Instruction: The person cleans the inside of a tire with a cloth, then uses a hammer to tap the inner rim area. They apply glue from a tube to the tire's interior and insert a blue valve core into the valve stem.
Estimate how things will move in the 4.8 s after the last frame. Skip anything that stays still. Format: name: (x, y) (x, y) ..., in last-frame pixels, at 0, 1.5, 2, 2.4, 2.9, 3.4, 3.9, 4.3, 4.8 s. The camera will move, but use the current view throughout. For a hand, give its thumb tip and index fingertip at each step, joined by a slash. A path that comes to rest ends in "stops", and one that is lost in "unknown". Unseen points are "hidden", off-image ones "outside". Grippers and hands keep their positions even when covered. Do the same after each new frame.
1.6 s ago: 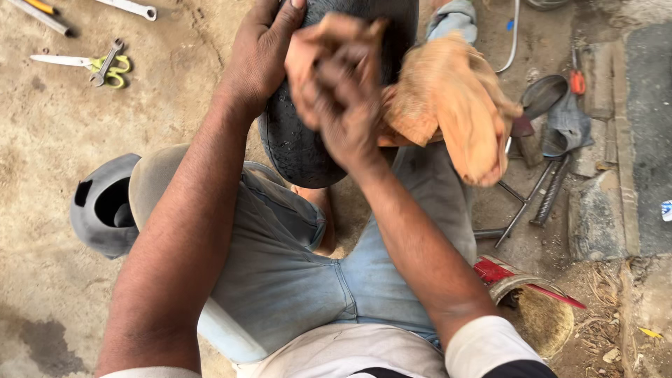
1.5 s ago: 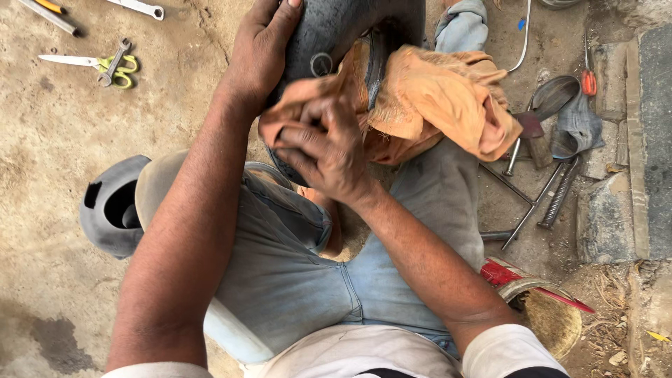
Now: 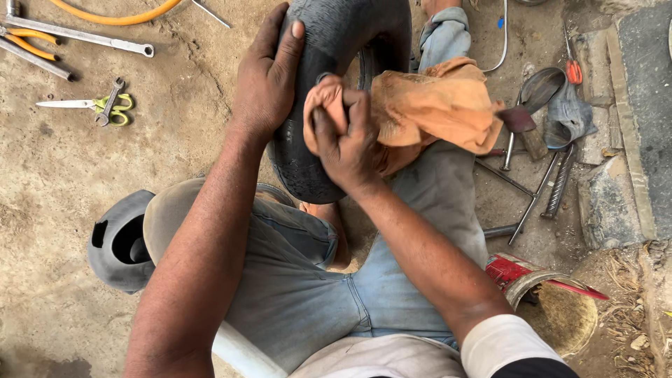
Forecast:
inflated black inner tube: (338, 79) (342, 81) (342, 78) (346, 83) (351, 84) (349, 76) (350, 78) (350, 84) (353, 77)
orange cloth: (415, 110) (398, 130) (430, 102) (428, 102) (433, 109) (428, 110) (424, 114) stops
left hand: (296, 34)/(282, 6) (288, 30)/(295, 2) (295, 26)/outside (311, 38)/(308, 5) (315, 40)/(311, 6) (306, 37)/(303, 5) (307, 39)/(304, 7) (311, 40)/(304, 4) (312, 37)/(303, 1)
right hand: (327, 108)/(339, 100) (282, 159)/(286, 136) (372, 65)/(375, 45) (385, 55)/(385, 45) (384, 74)/(377, 53) (362, 107)/(351, 91) (356, 115)/(344, 108) (364, 102)/(351, 85) (306, 147)/(333, 132)

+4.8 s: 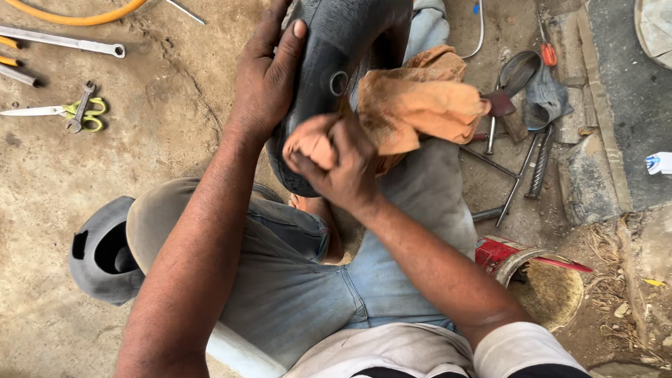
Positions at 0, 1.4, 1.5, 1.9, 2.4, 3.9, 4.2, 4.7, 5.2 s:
inflated black inner tube: (336, 76) (289, 87) (290, 89) (333, 94) (327, 107) stops
orange cloth: (404, 108) (422, 114) (428, 107) (455, 112) (468, 135) (454, 186) (514, 192) (516, 225) (516, 225)
reddish sandpaper piece: (499, 103) (499, 103) (499, 103) (499, 103) (499, 103) (499, 103) (498, 118) (497, 129) (497, 135)
left hand: (297, 34)/outside (182, 66)/(188, 77) (181, 95)/(196, 111) (260, 147)/(260, 150) (400, 139)/(405, 114) (448, 275)/(483, 235) (390, 237)/(398, 202) (376, 233)/(381, 221) (385, 218)/(388, 208)
right hand: (294, 143)/(321, 128) (457, 82)/(446, 67) (487, 74)/(467, 54) (544, 96)/(518, 62) (529, 132)/(501, 82) (448, 183)/(463, 164) (605, 232)/(593, 236) (494, 109)/(512, 104) (491, 140)/(527, 126)

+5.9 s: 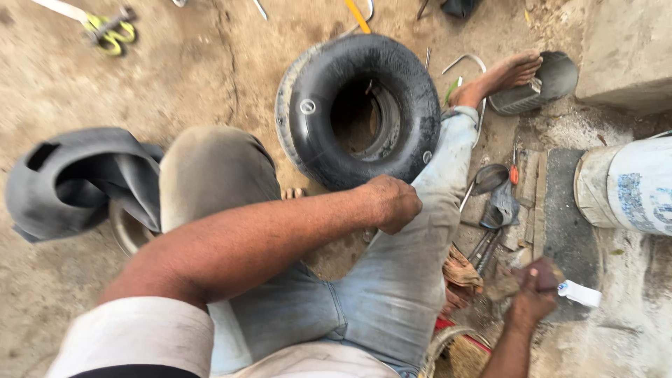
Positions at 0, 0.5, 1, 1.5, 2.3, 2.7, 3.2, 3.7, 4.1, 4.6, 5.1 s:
inflated black inner tube: (364, 112) (364, 112) (364, 112) (364, 112) (364, 112) (364, 112) (364, 112) (382, 121) (372, 122) stops
wooden block: (512, 283) (434, 190) (421, 232) (456, 185) (461, 194) (465, 193) (456, 183) (440, 190) (440, 186) (397, 187) (387, 134)
reddish sandpaper piece: (541, 275) (436, 179) (442, 157) (433, 194) (455, 198) (457, 198) (447, 186) (423, 197) (425, 189) (383, 194) (370, 147)
left hand: (391, 219)/(396, 216) (448, 214)/(427, 187) (446, 168)/(420, 149) (425, 212)/(441, 173) (415, 235)/(449, 207) (427, 240)/(456, 211) (434, 215)/(425, 199) (360, 90)/(350, 34) (336, 116)/(297, 64) (339, 111)/(314, 92) (342, 117)/(323, 106)
right hand: (530, 268)/(543, 266) (404, 205)/(452, 175) (419, 225)/(421, 199) (464, 176)/(471, 169) (479, 202)/(471, 187) (486, 200)/(470, 181) (452, 186)/(474, 167) (437, 188)/(465, 164) (436, 182)/(457, 158) (393, 180)/(394, 173) (381, 126)/(386, 123)

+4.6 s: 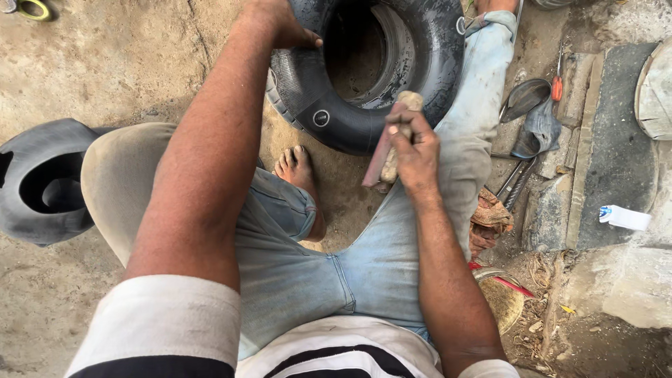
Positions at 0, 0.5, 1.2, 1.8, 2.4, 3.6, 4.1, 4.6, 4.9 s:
wooden block: (398, 136) (384, 67) (358, 75) (314, 129) (377, 64) (356, 89) (322, 117) (357, 71) (327, 104)
reddish sandpaper piece: (382, 147) (363, 85) (341, 94) (301, 140) (356, 81) (340, 104) (310, 125) (341, 86) (314, 116)
left hand: (318, 42)/(284, 19) (325, 48)/(299, 36) (324, 48)/(301, 40) (322, 47)/(297, 43) (318, 48)/(296, 41) (319, 40)/(293, 30) stops
right hand: (393, 127)/(393, 118) (374, 54)/(381, 49) (350, 65)/(360, 59) (318, 117)/(322, 105) (367, 55)/(376, 48) (350, 82)/(359, 69) (318, 118)/(324, 104) (349, 56)/(363, 45) (321, 103)/(335, 77)

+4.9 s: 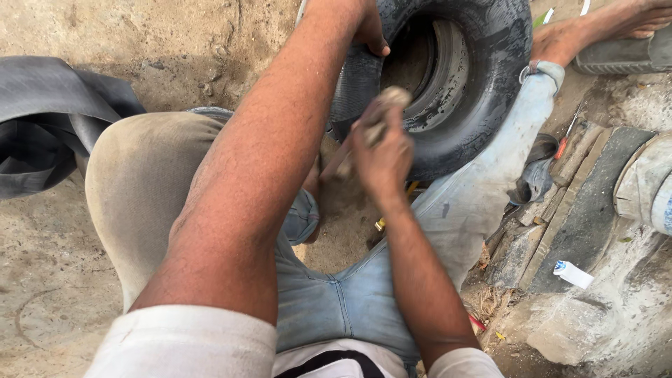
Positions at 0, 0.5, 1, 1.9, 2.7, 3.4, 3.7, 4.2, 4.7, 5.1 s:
wooden block: (370, 131) (432, 98) (419, 118) (365, 159) (381, 134) (365, 149) (404, 126) (360, 138) (407, 101) (422, 94)
reddish sandpaper piece: (352, 140) (405, 108) (391, 126) (349, 167) (357, 147) (340, 165) (380, 135) (344, 141) (383, 111) (400, 102)
left hand: (384, 54)/(354, 34) (385, 57)/(356, 34) (383, 54)/(356, 28) (385, 52)/(360, 25) (386, 51)/(360, 26) (388, 46)/(363, 19) (387, 49)/(362, 20) (391, 51)/outside (386, 55)/(356, 6) (390, 53)/(359, 9)
right hand: (364, 128)/(388, 105) (423, 83)/(441, 79) (413, 104)/(433, 93) (369, 141)/(385, 128) (377, 119)/(389, 114) (369, 138)/(386, 121) (401, 115)/(416, 104) (359, 128)/(371, 122) (406, 81)/(421, 80) (422, 74)/(440, 71)

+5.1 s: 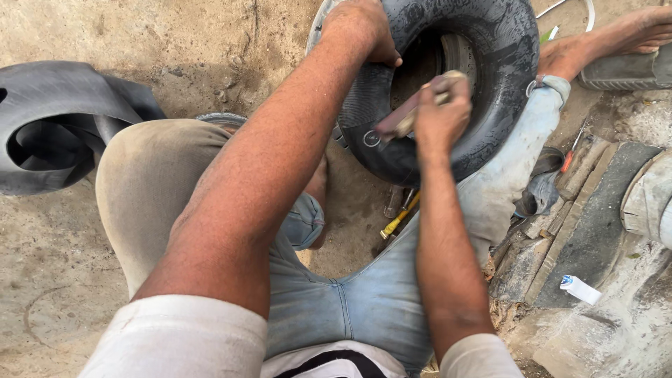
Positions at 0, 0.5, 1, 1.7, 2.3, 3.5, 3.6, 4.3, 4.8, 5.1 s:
wooden block: (426, 103) (434, 117) (378, 150) (474, 127) (528, 141) (463, 128) (451, 136) (470, 148) (527, 153) (532, 147)
reddish sandpaper piece: (404, 111) (407, 124) (353, 167) (461, 72) hidden (450, 125) (447, 124) (468, 108) (515, 146) (493, 158)
left hand: (394, 63)/(364, 21) (391, 60)/(360, 12) (392, 63)/outside (392, 12)/outside (429, 88)/(434, 90) (454, 177)/(439, 121) (451, 163)/(436, 118) (447, 132)/(454, 105) (431, 209)/(492, 134) (471, 212)/(455, 162)
right hand: (427, 84)/(444, 81) (431, 97)/(446, 92) (385, 134)/(397, 121) (472, 112)/(488, 117) (542, 131)/(554, 135) (451, 125)/(450, 126) (452, 122)/(452, 124) (472, 139)/(540, 102) (525, 158)/(585, 129) (526, 159)/(580, 130)

